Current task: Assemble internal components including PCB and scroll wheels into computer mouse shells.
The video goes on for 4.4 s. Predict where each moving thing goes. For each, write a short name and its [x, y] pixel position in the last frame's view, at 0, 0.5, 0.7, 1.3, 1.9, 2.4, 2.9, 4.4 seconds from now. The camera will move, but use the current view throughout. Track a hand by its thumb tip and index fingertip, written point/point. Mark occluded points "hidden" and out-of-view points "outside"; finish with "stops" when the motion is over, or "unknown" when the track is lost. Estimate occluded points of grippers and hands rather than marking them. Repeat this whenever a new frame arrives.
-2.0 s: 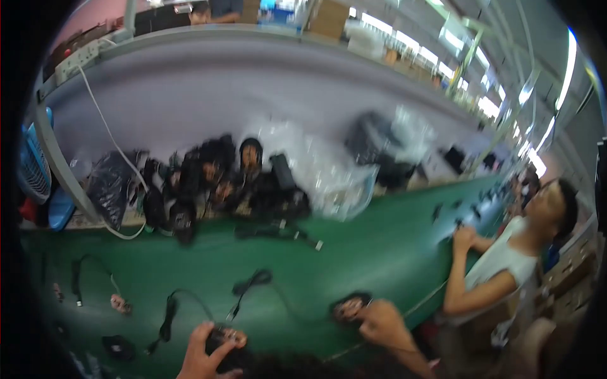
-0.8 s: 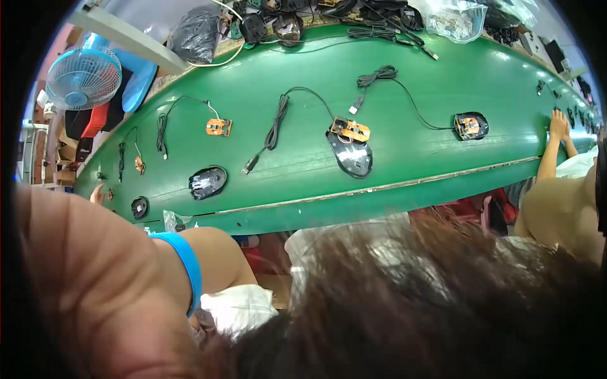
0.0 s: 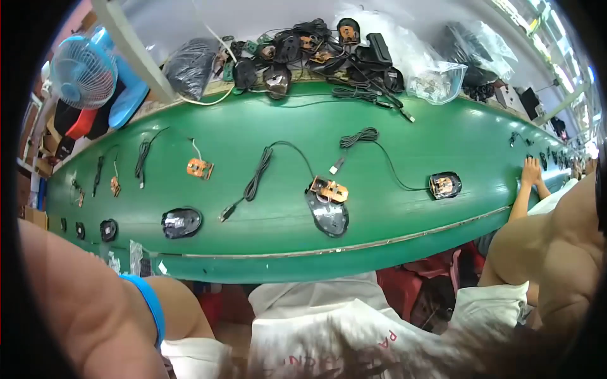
black mouse bottom shell: [328, 213] [328, 213] [328, 213] [328, 213] [338, 212] [335, 199] [340, 204] [352, 204]
orange circuit board with USB cable: [329, 189] [329, 189] [329, 189] [334, 196] [332, 190] [328, 186] [331, 181] [339, 181]
left hand: [111, 296]/[75, 244] [281, 213]/[278, 188] [282, 224]/[288, 206] [323, 215]/[336, 189] [314, 203]/[322, 172] [312, 204]/[319, 181] [317, 198]/[326, 179] [325, 195]/[330, 181]
right hand: [578, 235]/[599, 194] [487, 111]/[484, 96] [434, 100]/[433, 89] [441, 94]/[437, 91] [353, 208]/[352, 192] [352, 187]/[347, 177] [352, 193]/[349, 184] [368, 204]/[365, 195]

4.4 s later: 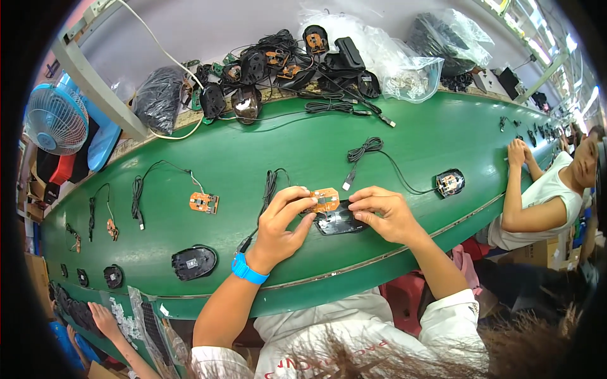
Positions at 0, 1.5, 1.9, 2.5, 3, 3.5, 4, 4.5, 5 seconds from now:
black mouse bottom shell: [340, 220] [346, 217] [352, 214] [355, 213] [363, 216] [363, 216] [368, 212] [373, 207] [378, 210]
orange circuit board with USB cable: [323, 200] [326, 202] [326, 203] [329, 203] [364, 208] [371, 203] [379, 202] [374, 204] [379, 208]
left hand: [312, 215]/[315, 201] [313, 217]/[316, 203] [314, 218]/[317, 204] [316, 219]/[319, 206] [344, 215]/[356, 195] [340, 225]/[350, 208] [352, 236]/[364, 217] [351, 238]/[364, 219] [356, 242]/[368, 223]
right hand: [356, 216]/[351, 208] [359, 213]/[356, 210] [364, 215]/[364, 207] [379, 215]/[367, 204] [365, 218]/[362, 196] [379, 214]/[380, 204] [386, 215]/[385, 207] [386, 217]/[380, 209] [390, 222]/[384, 213]

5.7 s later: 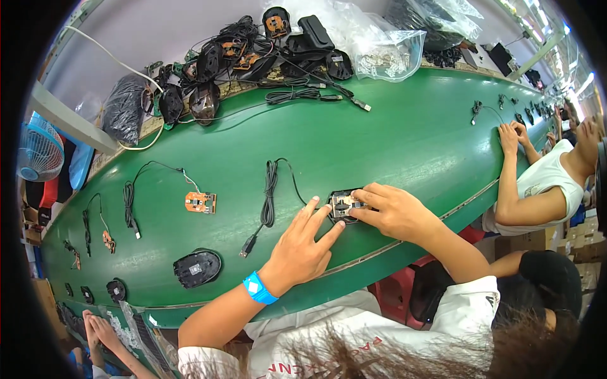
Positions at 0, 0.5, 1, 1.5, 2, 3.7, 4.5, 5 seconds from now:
black mouse bottom shell: [347, 207] [349, 205] [359, 197] [370, 195] [372, 192] [400, 188] [372, 187] [372, 187]
orange circuit board with USB cable: [349, 205] [348, 203] [360, 200] [372, 197] [374, 194] [396, 190] [369, 189] [369, 189]
black mouse bottom shell: [197, 268] [197, 268] [197, 268] [197, 268] [197, 268] [197, 268] [197, 268] [206, 257]
left hand: [320, 246]/[341, 223] [323, 248]/[344, 225] [335, 230]/[356, 214] [340, 226]/[361, 213] [343, 224]/[360, 213] [382, 204]/[398, 186] [234, 271]/[203, 241] [227, 275]/[191, 247]
right hand: [368, 218]/[352, 209] [371, 224]/[355, 210] [375, 226]/[361, 211] [386, 220]/[377, 207] [386, 222]/[375, 207] [413, 222]/[407, 207] [428, 60]/[427, 53] [325, 56]/[318, 45]

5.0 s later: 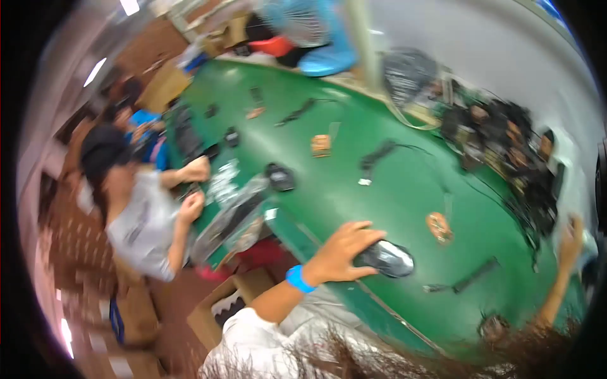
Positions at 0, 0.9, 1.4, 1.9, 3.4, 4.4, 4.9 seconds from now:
orange circuit board with USB cable: [439, 227] [439, 227] [439, 227] [439, 227] [444, 235] [394, 224] [399, 240]
left hand: [368, 273]/[376, 235] [359, 267]/[370, 234] [371, 269]/[380, 232] [370, 279]/[385, 253] [442, 224]/[454, 222] [390, 235]/[396, 228] [378, 252]/[385, 244]
right hand: [546, 206]/[550, 192] [525, 242]/[532, 227] unknown

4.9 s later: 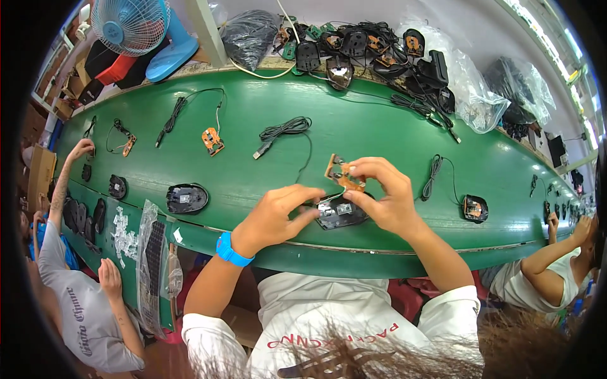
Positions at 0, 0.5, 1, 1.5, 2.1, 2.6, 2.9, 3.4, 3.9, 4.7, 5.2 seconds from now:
black mouse bottom shell: [341, 212] [341, 212] [341, 212] [346, 213] [349, 215] [352, 214] [360, 212] [367, 211] [371, 211] [375, 211] [400, 199]
orange circuit board with USB cable: [345, 174] [361, 198] [355, 201] [360, 201] [349, 213] [352, 215] [359, 215] [367, 214] [369, 215] [372, 216] [391, 200]
left hand: [319, 210]/[321, 197] [308, 221]/[310, 215] [312, 226]/[313, 223] [334, 244]/[340, 227] [332, 251]/[342, 231] [327, 252]/[343, 232] [333, 245]/[353, 226] [332, 244]/[354, 226] [337, 247]/[353, 227] [343, 245]/[358, 228] [357, 225]/[374, 207]
right hand: [345, 197]/[350, 172] [362, 219]/[371, 204] [357, 225]/[364, 208] [367, 226]/[368, 213] [373, 225]/[352, 219] [376, 235]/[356, 220] [378, 243]/[357, 225] [388, 240]/[372, 224] [382, 243]/[369, 224] [378, 251]/[366, 235] [415, 212]/[411, 197]

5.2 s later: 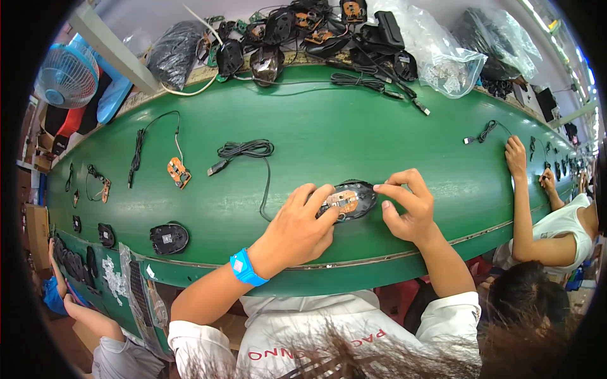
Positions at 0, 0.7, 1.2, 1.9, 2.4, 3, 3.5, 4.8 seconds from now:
black mouse bottom shell: [349, 201] [335, 221] stops
orange circuit board with USB cable: [343, 202] [332, 220] stops
black mouse bottom shell: [169, 238] [169, 238] [175, 244] [221, 227] [218, 235] stops
orange circuit board with USB cable: [178, 171] [178, 171] [178, 171] [178, 171] [178, 171] [202, 178] [191, 202] [229, 221]
left hand: [326, 229]/[339, 207] [228, 272]/[226, 263] [179, 260]/[151, 235] [223, 252]/[201, 218] [218, 256]/[199, 225] [193, 183]/[198, 164] [197, 210]/[186, 204] [213, 260]/[210, 252]
right hand: [388, 203]/[379, 189] [441, 89]/[438, 78] [441, 81]/[445, 76] [448, 95]/[443, 90] [444, 67]/[455, 55] [273, 193]/[255, 167] [213, 203]/[199, 173] [256, 238]/[239, 232]

